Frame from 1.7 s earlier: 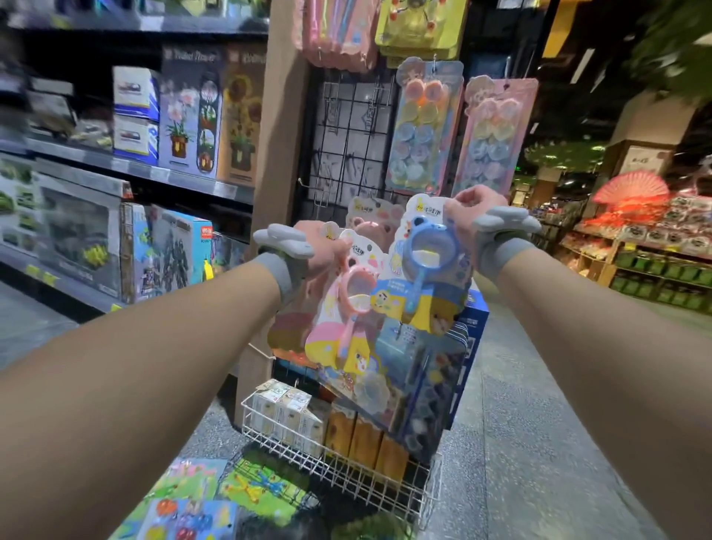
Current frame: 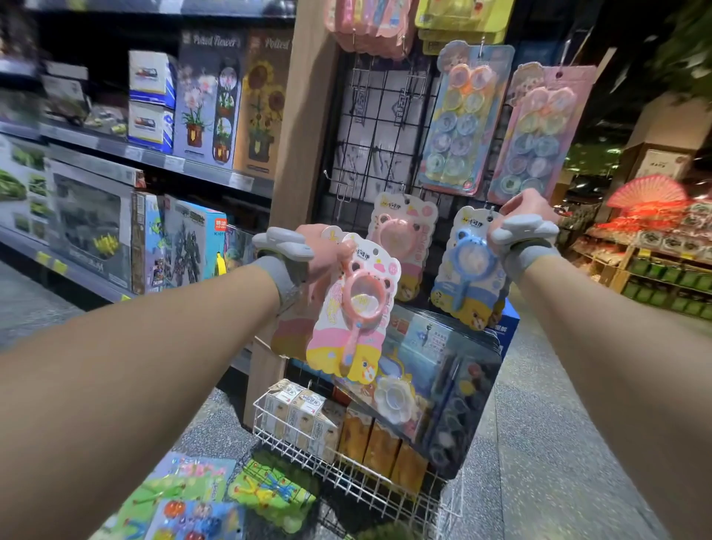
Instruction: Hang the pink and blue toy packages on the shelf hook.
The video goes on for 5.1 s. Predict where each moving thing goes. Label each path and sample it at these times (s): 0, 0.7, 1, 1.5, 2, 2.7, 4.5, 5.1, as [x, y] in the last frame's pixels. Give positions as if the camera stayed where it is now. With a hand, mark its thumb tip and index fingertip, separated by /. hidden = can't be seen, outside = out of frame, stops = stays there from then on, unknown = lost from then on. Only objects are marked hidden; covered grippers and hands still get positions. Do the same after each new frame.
pink bear magnifier package: [355, 308] [366, 307] [368, 313] [344, 319] [329, 305] [370, 254] [392, 246] [388, 240]
pink bear magnifier package: [298, 317] [306, 320] [305, 323] [291, 319] [294, 307] [299, 291] [285, 313] [303, 323]
left hand: [354, 246]/[346, 253] [360, 240]/[355, 246] [365, 240]/[354, 255] [349, 242]/[343, 254] [329, 228]/[321, 242] [304, 216]/[299, 242] [295, 249]/[290, 269] [306, 251]/[300, 277]
right hand: [499, 222]/[505, 215] [500, 226]/[502, 224] [438, 230]/[440, 246] [360, 241]/[374, 246] [354, 261]/[362, 254] [400, 215]/[404, 199] [412, 219]/[435, 216] [387, 237]/[389, 260]

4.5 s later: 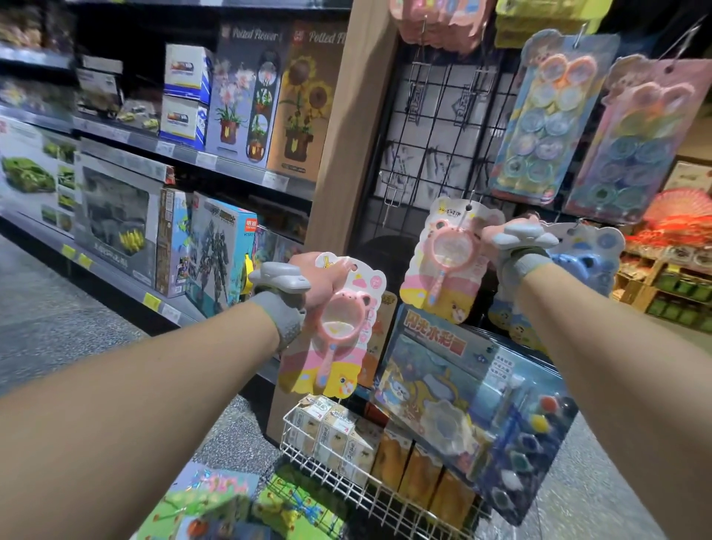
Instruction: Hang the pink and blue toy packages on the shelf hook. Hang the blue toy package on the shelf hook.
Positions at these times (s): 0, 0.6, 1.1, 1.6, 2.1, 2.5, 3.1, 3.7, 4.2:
pink bear magnifier package: [451, 258] [465, 253] [465, 253] [465, 253] hidden hidden hidden hidden hidden
pink bear magnifier package: [334, 328] [356, 340] [381, 353] [423, 303] [447, 253] [444, 260] [441, 254] [450, 260] [450, 260]
left hand: [349, 257]/[340, 279] [365, 261]/[354, 289] [389, 267]/[378, 302] [373, 260]/[371, 301] [357, 276]/[352, 316] [343, 278]/[339, 316] [323, 309]/[317, 346] [315, 464]/[280, 509] outside
right hand: [471, 228]/[493, 226] [452, 249]/[452, 274] [406, 295]/[412, 287] [444, 248]/[451, 241] [481, 196]/[487, 198] [470, 217]/[482, 209] [478, 220]/[500, 221] [447, 354]/[458, 371] outside

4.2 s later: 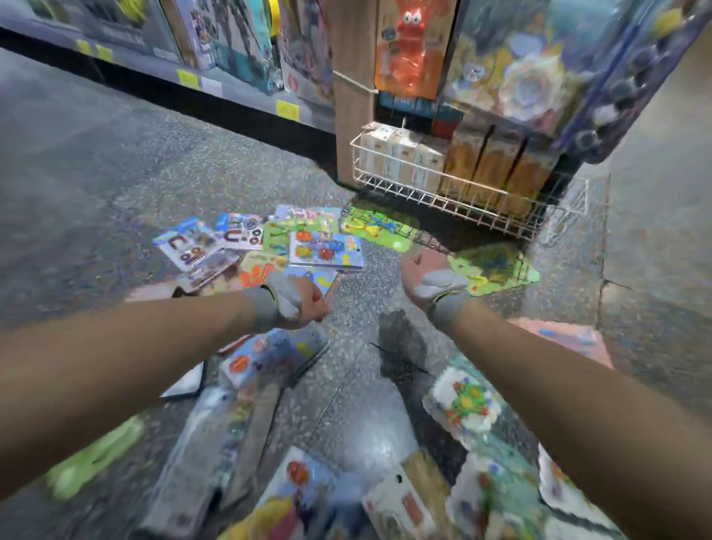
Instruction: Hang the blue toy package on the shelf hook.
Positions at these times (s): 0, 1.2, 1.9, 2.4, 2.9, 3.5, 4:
blue pack of mini toy cars: [273, 351] [269, 341] [199, 332] [250, 325] [218, 226] hidden hidden
blue pack of mini toy cars: [316, 278] [316, 278] [294, 293] [322, 340] [386, 266] hidden hidden
left hand: [328, 305]/[308, 321] [283, 344]/[263, 311] [238, 312]/[200, 306] [258, 295]/[218, 319] [227, 180]/[227, 237] unknown
right hand: [405, 257]/[411, 270] [333, 308]/[344, 308] [282, 286]/[303, 296] [299, 340]/[344, 331] [332, 246]/[406, 276] unknown

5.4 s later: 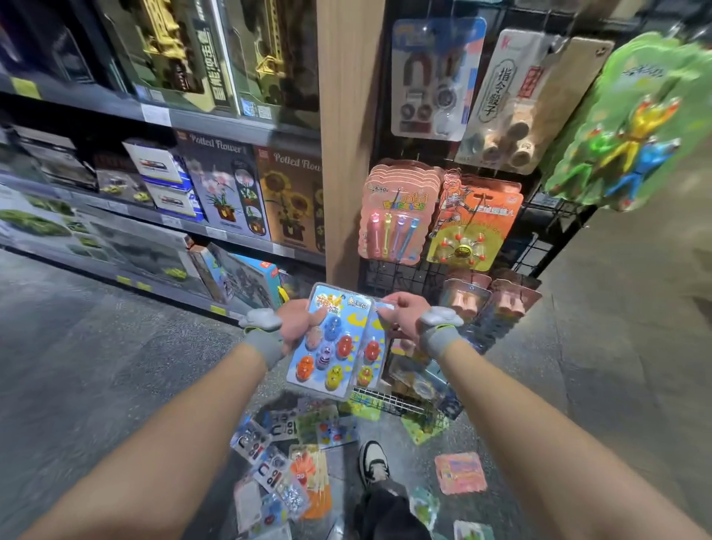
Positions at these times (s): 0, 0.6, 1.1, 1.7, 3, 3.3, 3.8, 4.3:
blue pack of mini toy cars: [329, 342] [305, 318] [307, 325] [312, 347] [317, 364] [316, 362] [329, 362] [327, 361]
blue pack of mini toy cars: [370, 345] [374, 316] [380, 320] [376, 353] [369, 339] [370, 334] [373, 312] [375, 311]
left hand: [329, 310]/[332, 316] [300, 285]/[305, 294] [299, 299]/[297, 308] [306, 317]/[309, 325] [316, 332]/[304, 345] [316, 335]/[309, 345] [328, 338]/[327, 346] [327, 334]/[323, 345]
right hand: [378, 310]/[379, 309] [394, 284]/[393, 281] [397, 293]/[396, 291] [395, 329]/[389, 325] [386, 325]/[381, 325] [383, 322]/[378, 319] [392, 303]/[392, 299] [386, 305]/[394, 301]

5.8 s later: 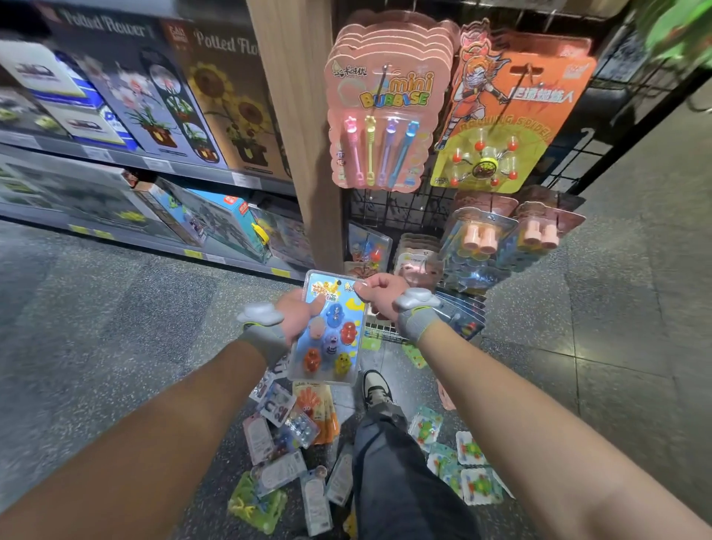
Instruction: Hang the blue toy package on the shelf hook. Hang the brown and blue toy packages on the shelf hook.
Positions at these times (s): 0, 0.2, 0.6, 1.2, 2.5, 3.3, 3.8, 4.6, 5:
blue pack of mini toy cars: [330, 328] [335, 325] [342, 321] [360, 295] [364, 253] [367, 247] stops
left hand: [329, 294]/[327, 309] [331, 296]/[336, 303] [345, 292]/[342, 302] [315, 301]/[311, 319] [300, 334]/[300, 346] [250, 410]/[250, 426] outside outside outside
right hand: [351, 281]/[364, 296] [357, 288]/[369, 293] [366, 284]/[376, 289] [379, 262]/[385, 266] [381, 244]/[388, 240] [368, 282]/[369, 295] [338, 490]/[340, 492] outside outside

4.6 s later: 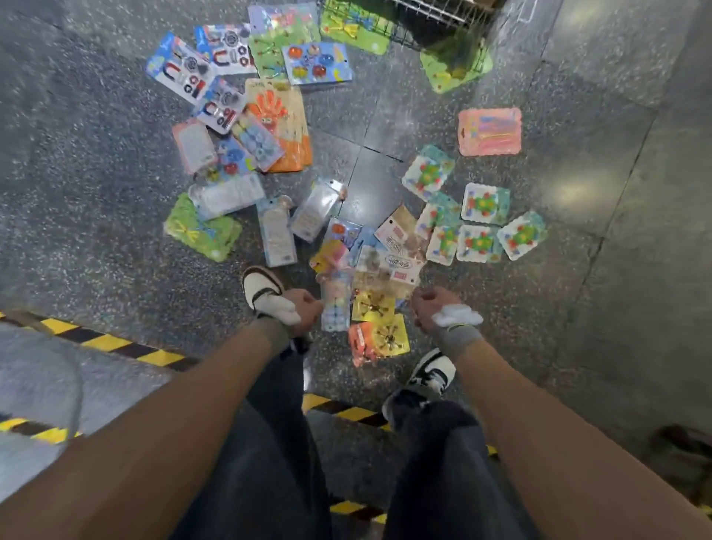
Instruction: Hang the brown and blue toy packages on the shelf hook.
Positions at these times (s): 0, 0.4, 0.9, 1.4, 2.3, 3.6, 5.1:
blue pack of pastel clay pots: [336, 301] [336, 301] [331, 298] [327, 296] [346, 255] [315, 219] hidden
brown and white toy package: [388, 271] [388, 271] [386, 272] [385, 274] [373, 252] [408, 193] hidden
left hand: [326, 298]/[316, 322] [349, 306]/[334, 320] unknown

